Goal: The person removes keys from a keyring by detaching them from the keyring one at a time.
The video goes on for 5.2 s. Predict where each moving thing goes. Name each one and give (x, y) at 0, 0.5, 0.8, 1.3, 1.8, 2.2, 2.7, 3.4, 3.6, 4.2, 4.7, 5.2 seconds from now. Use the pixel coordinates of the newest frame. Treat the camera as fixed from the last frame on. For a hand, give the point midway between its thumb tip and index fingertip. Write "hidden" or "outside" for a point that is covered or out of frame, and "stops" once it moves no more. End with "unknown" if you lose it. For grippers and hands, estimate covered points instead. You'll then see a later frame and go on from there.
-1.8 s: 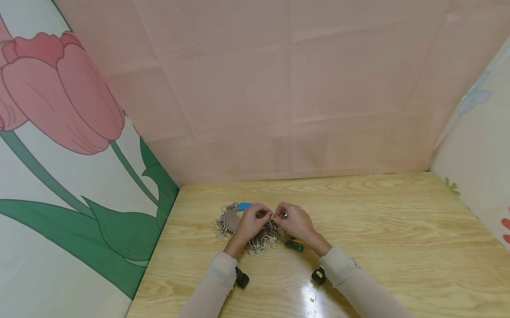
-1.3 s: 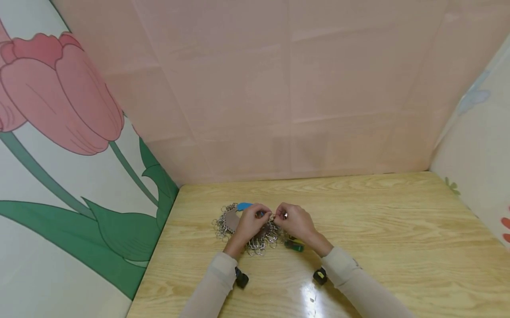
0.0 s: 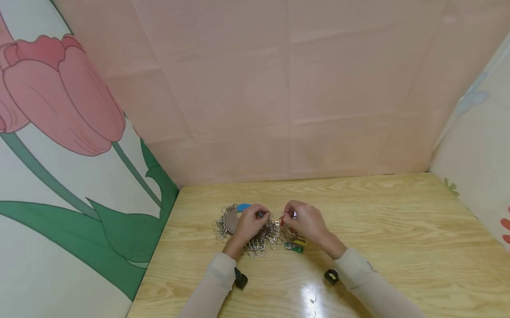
red key tag with white label: (282, 222) (291, 220) (296, 219) (305, 218) (315, 215) (324, 214) (337, 214) (356, 215) (358, 215) (363, 215) (367, 217) (367, 218)
right hand: (295, 216) (302, 217) (308, 216) (320, 213) (330, 211) (340, 210) (353, 209) (371, 209) (374, 209) (386, 212) (391, 216) (395, 219)

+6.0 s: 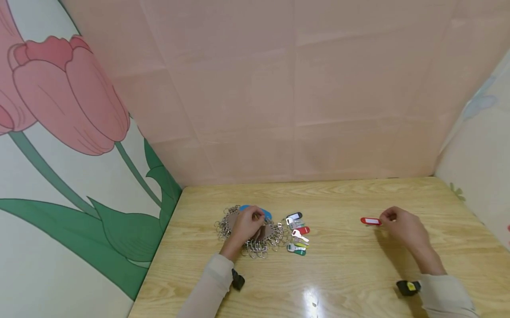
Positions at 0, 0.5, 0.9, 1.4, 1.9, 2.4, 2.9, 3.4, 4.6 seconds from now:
left hand: (274, 216) (276, 215) (277, 215) (279, 216) (282, 215) (284, 216) (285, 217) (286, 216) (293, 218)
right hand: (392, 218) (381, 215) (368, 216) (356, 214) (344, 216) (335, 217) (326, 218) (318, 218) (300, 219)

